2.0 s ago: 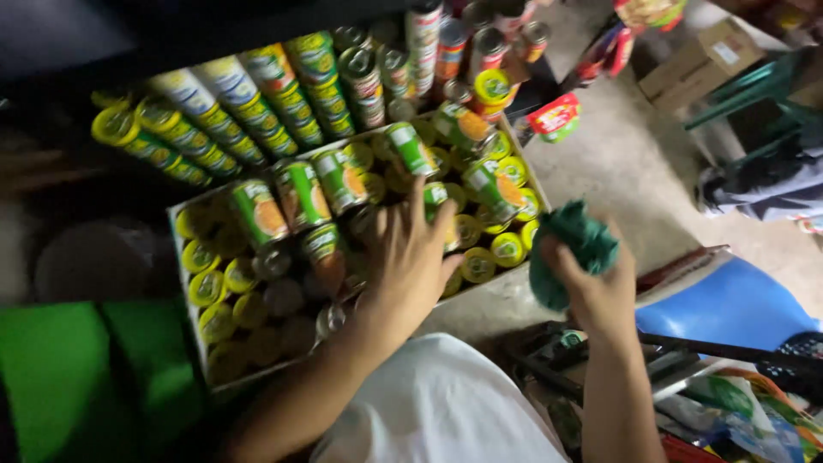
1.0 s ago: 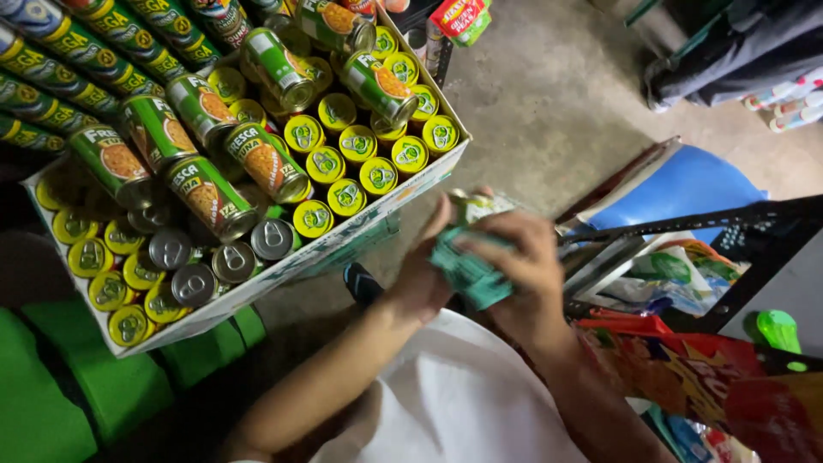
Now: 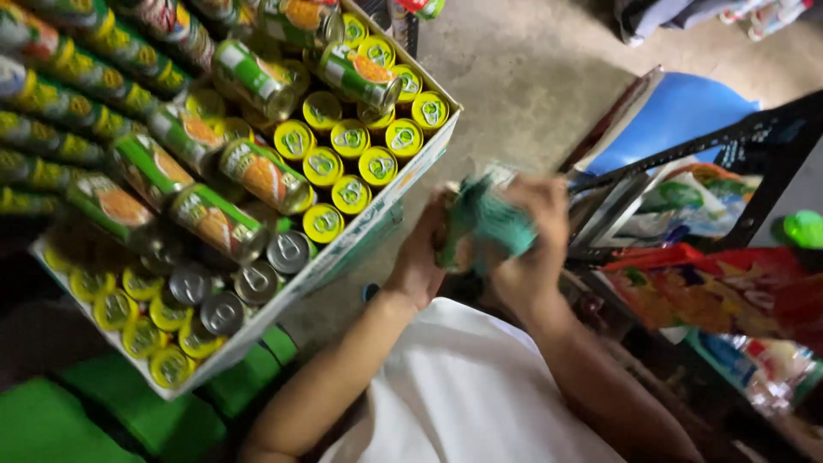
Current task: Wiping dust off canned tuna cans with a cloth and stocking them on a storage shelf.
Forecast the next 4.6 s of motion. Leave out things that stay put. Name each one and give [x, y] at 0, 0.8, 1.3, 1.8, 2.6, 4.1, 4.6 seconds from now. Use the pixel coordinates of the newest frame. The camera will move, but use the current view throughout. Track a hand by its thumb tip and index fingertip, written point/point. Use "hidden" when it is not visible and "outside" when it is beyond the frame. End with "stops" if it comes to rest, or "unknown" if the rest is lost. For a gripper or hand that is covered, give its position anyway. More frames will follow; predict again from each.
teal cleaning cloth: [489, 221] [495, 203] [473, 246] [467, 254] [513, 222] [467, 252] [482, 257]
green Fresca tuna can: [453, 229] [444, 221] [443, 211] [429, 198] [444, 187] [422, 241] [425, 236]
left hand: [430, 193]/[470, 191] [426, 182]/[459, 191] [406, 182]/[450, 199] [396, 170]/[448, 169] [437, 189]/[448, 162] [443, 261]/[447, 212] [439, 255]/[423, 207]
right hand: [478, 233]/[491, 200] [462, 216]/[495, 188] [451, 250]/[475, 224] [452, 256]/[475, 226] [481, 218]/[515, 197] [471, 265]/[465, 229] [475, 274]/[470, 235]

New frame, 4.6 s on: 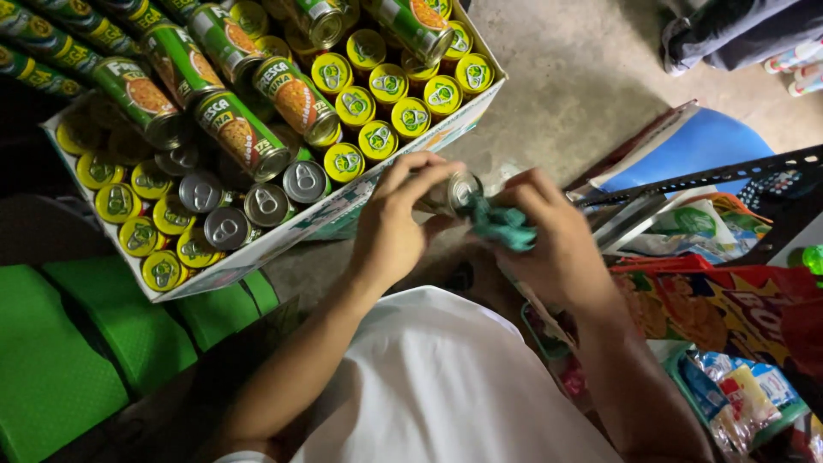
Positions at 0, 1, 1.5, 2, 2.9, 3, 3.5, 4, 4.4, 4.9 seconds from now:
teal cleaning cloth: [502, 225] outside outside outside [523, 186] [514, 191] [502, 187] [429, 231] [449, 231] [471, 239]
green Fresca tuna can: [449, 193] outside outside outside hidden hidden hidden hidden hidden hidden
green Fresca tuna can: [411, 22] [411, 22] [411, 22] [411, 22] [411, 22] [410, 27] [461, 167] [428, 189] [445, 178] [463, 214]
left hand: [457, 217]/[455, 162] outside outside outside [451, 72]/[421, 11] [446, 64]/[413, 16] [429, 174]/[457, 135] [407, 172]/[440, 177] [428, 151]/[458, 145] [445, 186]/[481, 198]
right hand: [490, 242]/[495, 200] outside outside outside [553, 163]/[528, 163] [536, 178]/[521, 172] [494, 198]/[513, 168] [431, 237]/[435, 203] [451, 241]/[456, 202] [479, 253]/[472, 211]

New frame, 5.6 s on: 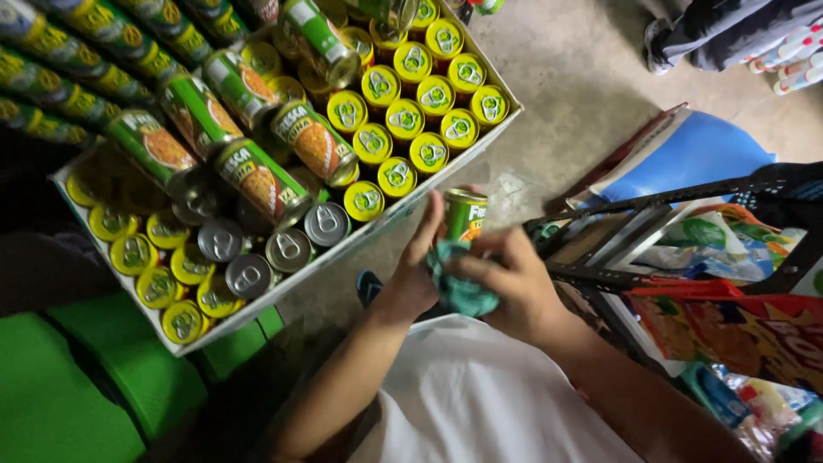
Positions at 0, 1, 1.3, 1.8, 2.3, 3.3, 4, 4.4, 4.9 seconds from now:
teal cleaning cloth: [460, 279] [560, 244] [515, 257] [518, 213] [511, 245] [557, 271] [561, 241] [514, 237] [496, 251]
green Fresca tuna can: [463, 221] [502, 239] [497, 221] [459, 234] [466, 232] [507, 206] [473, 223] [458, 237] [454, 237]
left hand: [431, 199]/[477, 197] [494, 202]/[530, 220] [475, 196]/[490, 207] [443, 212]/[468, 205] [450, 197]/[488, 198] [491, 208]/[508, 190] [489, 237]/[482, 187] [454, 252]/[468, 205] [447, 257]/[466, 207]
right hand: [472, 279]/[468, 249] [522, 261]/[546, 229] [512, 265]/[515, 228] [491, 241]/[502, 212] [491, 258]/[513, 219] [539, 258]/[567, 241] [537, 238]/[560, 213] [492, 256]/[498, 220] [486, 263]/[490, 227]

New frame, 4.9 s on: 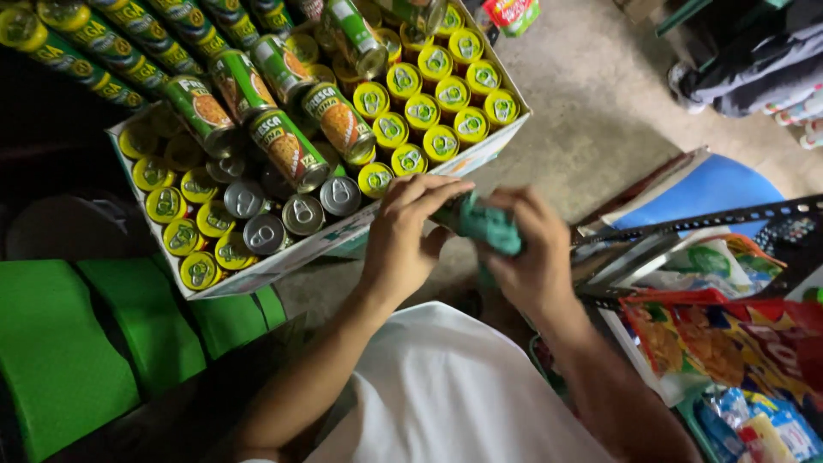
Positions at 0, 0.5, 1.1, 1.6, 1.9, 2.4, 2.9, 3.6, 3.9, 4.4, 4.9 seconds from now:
teal cleaning cloth: [490, 229] [542, 220] [482, 184] [312, 3] outside outside [517, 217] [588, 203] [532, 221] [545, 208] [582, 176]
green Fresca tuna can: [451, 210] [450, 190] [415, 127] outside outside outside hidden hidden hidden hidden hidden
green Fresca tuna can: [338, 121] [338, 121] [338, 121] [338, 121] [338, 121] [338, 121] [340, 125] [530, 181] [527, 173] [514, 191] [505, 208]
left hand: [444, 233]/[465, 183] [463, 211]/[447, 160] [420, 189]/[394, 106] outside outside outside [381, 164]/[337, 116] [536, 225]/[519, 134] [505, 157]/[539, 153] [509, 161]/[537, 160] [499, 168]/[526, 180]
right hand: [480, 240]/[486, 205] [541, 200]/[541, 181] [472, 167]/[469, 142] outside outside outside [512, 200]/[511, 184] [586, 198]/[598, 178] [532, 231]/[540, 198] [532, 224]/[543, 186] [548, 195]/[572, 168]

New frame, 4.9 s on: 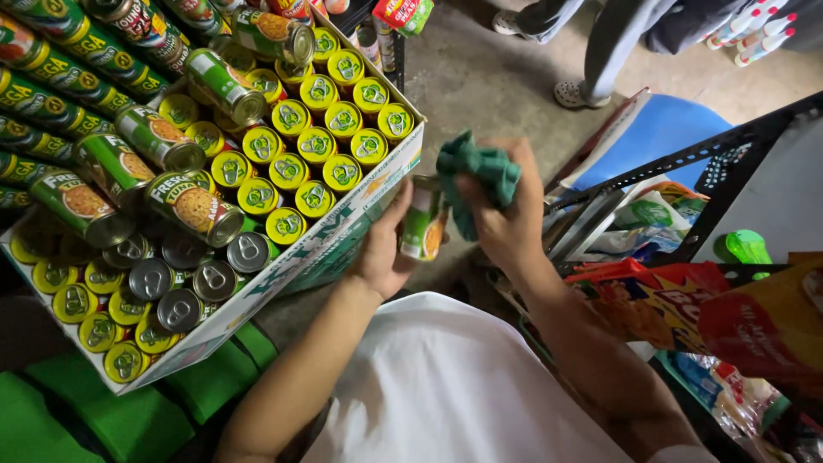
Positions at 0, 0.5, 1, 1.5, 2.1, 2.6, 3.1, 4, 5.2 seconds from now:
teal cleaning cloth: [473, 177] [469, 189] [422, 231] [406, 247] [482, 228] [488, 240] [459, 234] [403, 244] [436, 212]
green Fresca tuna can: [423, 219] [421, 207] [404, 182] [391, 193] [434, 231] [434, 204] [408, 181] [379, 213] [361, 229]
left hand: [399, 184]/[429, 190] [398, 170]/[431, 167] [371, 170]/[413, 157] [363, 185]/[391, 165] [421, 219]/[444, 201] [406, 207]/[444, 195] [395, 196]/[413, 172] [374, 236]/[368, 189] [364, 259]/[347, 201]
right hand: [448, 203]/[461, 172] [442, 202]/[464, 170] [420, 229]/[427, 194] [410, 255]/[402, 217] [461, 235]/[481, 207] [474, 240]/[490, 214] [432, 232]/[454, 212] [389, 248]/[401, 218] [421, 236]/[425, 207]

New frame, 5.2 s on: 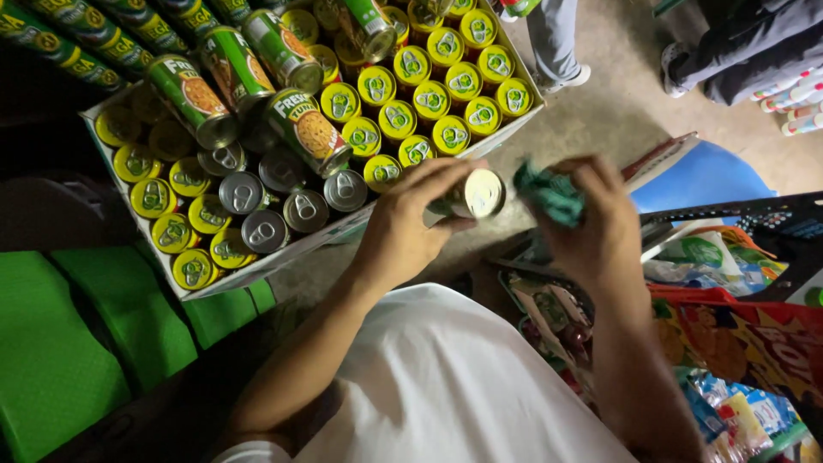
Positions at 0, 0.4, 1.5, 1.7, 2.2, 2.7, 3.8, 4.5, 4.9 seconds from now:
teal cleaning cloth: [549, 195] [539, 228] [414, 7] outside outside outside [530, 247] [549, 245] [525, 177]
green Fresca tuna can: [468, 194] [462, 182] outside outside outside outside hidden hidden hidden
green Fresca tuna can: [310, 131] [310, 131] [310, 131] [310, 131] [310, 131] [310, 131] [312, 124] [330, 122] [440, 206]
left hand: [471, 224]/[480, 162] [478, 213]/[446, 151] outside outside outside outside [342, 154]/[316, 100] [346, 161]/[322, 126] [419, 199]/[432, 184]
right hand: [524, 216]/[541, 187] [529, 205]/[549, 171] [380, 14]/outside outside outside outside [524, 228]/[517, 199] [553, 233]/[528, 225] [540, 160]/[524, 139]

